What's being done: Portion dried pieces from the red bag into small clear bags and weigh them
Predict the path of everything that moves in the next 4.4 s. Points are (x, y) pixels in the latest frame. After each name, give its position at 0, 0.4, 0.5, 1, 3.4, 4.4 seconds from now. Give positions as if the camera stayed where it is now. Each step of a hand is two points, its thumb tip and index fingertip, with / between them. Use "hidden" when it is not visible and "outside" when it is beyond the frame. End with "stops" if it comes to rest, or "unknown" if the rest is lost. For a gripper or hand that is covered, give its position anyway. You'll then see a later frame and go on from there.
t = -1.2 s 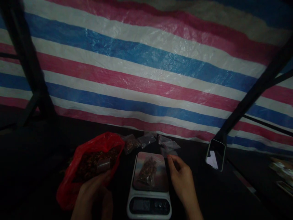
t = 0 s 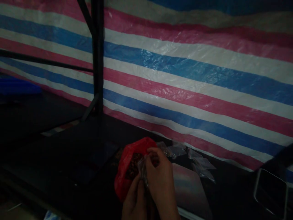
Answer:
small clear zip bag: (144, 174) (139, 170) (138, 171) (143, 171) (180, 185) (153, 190)
right hand: (148, 157)/(144, 151) (143, 154)/(140, 150) (142, 155)/(140, 151) (147, 157)/(146, 152) (195, 178)/(191, 170) (154, 181)/(155, 166)

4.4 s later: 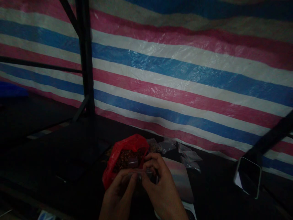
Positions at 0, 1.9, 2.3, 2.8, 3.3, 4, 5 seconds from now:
small clear zip bag: (140, 180) (153, 147) (153, 147) (153, 147) (153, 147) (153, 147) hidden
small clear zip bag: hidden hidden (142, 188) (87, 178) (106, 178) (97, 174) (119, 171)
left hand: (140, 173)/(140, 174) (133, 179)/(140, 175) (148, 189)/(147, 168) (98, 169)/(101, 167) (115, 174)/(111, 173) (110, 163)/(107, 165) (122, 174)/(123, 158)

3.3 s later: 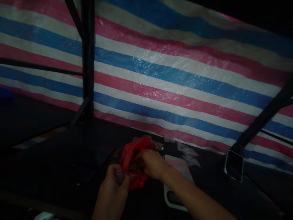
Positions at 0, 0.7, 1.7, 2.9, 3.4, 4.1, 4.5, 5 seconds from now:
small clear zip bag: (119, 177) (112, 173) (130, 169) (119, 164) (115, 163) (130, 163) (124, 163) (125, 174)
small clear plastic scoop cup: (139, 163) (135, 161) (143, 161) hidden hidden (138, 157) (137, 153) (139, 158)
left hand: (128, 171)/(123, 172) (124, 162)/(118, 165) (134, 172)/(133, 157) (128, 159)/(125, 156) (120, 152)/(123, 154) (134, 165)/(131, 153) (129, 162)/(126, 152) (130, 171)/(129, 168)
right hand: (145, 165)/(137, 162) (136, 165)/(129, 160) (139, 171)/(131, 162) (144, 157)/(136, 149) (139, 163)/(131, 158) (140, 162)/(129, 157) (144, 156)/(130, 152) (146, 161)/(138, 161)

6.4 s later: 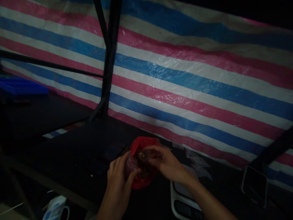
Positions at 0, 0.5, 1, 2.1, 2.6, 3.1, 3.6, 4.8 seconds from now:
small clear zip bag: (131, 166) (135, 171) (115, 173) (138, 176) (127, 179) (119, 167) (113, 169) (124, 161)
small clear plastic scoop cup: (145, 156) (138, 169) (116, 165) (142, 167) (144, 164) (146, 161) (147, 159) (146, 164)
left hand: (136, 166)/(131, 154) (138, 169)/(135, 157) (126, 164)/(118, 160) (139, 175)/(138, 160) (124, 177)/(125, 161) (132, 165)/(127, 154) (130, 162)/(116, 151) (135, 153)/(128, 148)
right hand: (146, 162)/(139, 154) (141, 175)/(134, 163) (150, 173)/(145, 172) (139, 169)/(134, 158) (153, 167)/(142, 159) (146, 172)/(136, 163) (151, 165)/(146, 153) (154, 167)/(143, 158)

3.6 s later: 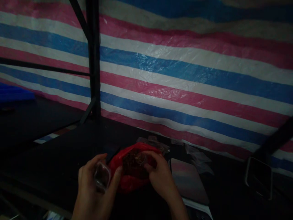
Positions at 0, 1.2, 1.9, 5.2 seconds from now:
small clear zip bag: (102, 177) (115, 165) (143, 166) (188, 180)
small clear plastic scoop cup: (143, 159) (142, 164) hidden (139, 164)
left hand: (120, 167)/(105, 155) (125, 157)/(119, 150) (149, 166)/(139, 148) (139, 161)/(140, 160)
right hand: (146, 166)/(141, 154) (150, 168)/(138, 159) (150, 160)/(146, 158) (206, 161)/(198, 160)

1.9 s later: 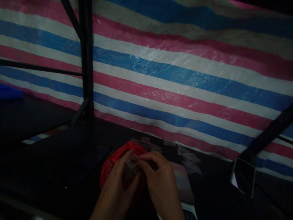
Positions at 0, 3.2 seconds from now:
small clear zip bag: (131, 168) (176, 181)
left hand: (138, 168)/(129, 150) (127, 164)/(128, 163)
right hand: (138, 162)/(133, 160) (193, 163)/(187, 162)

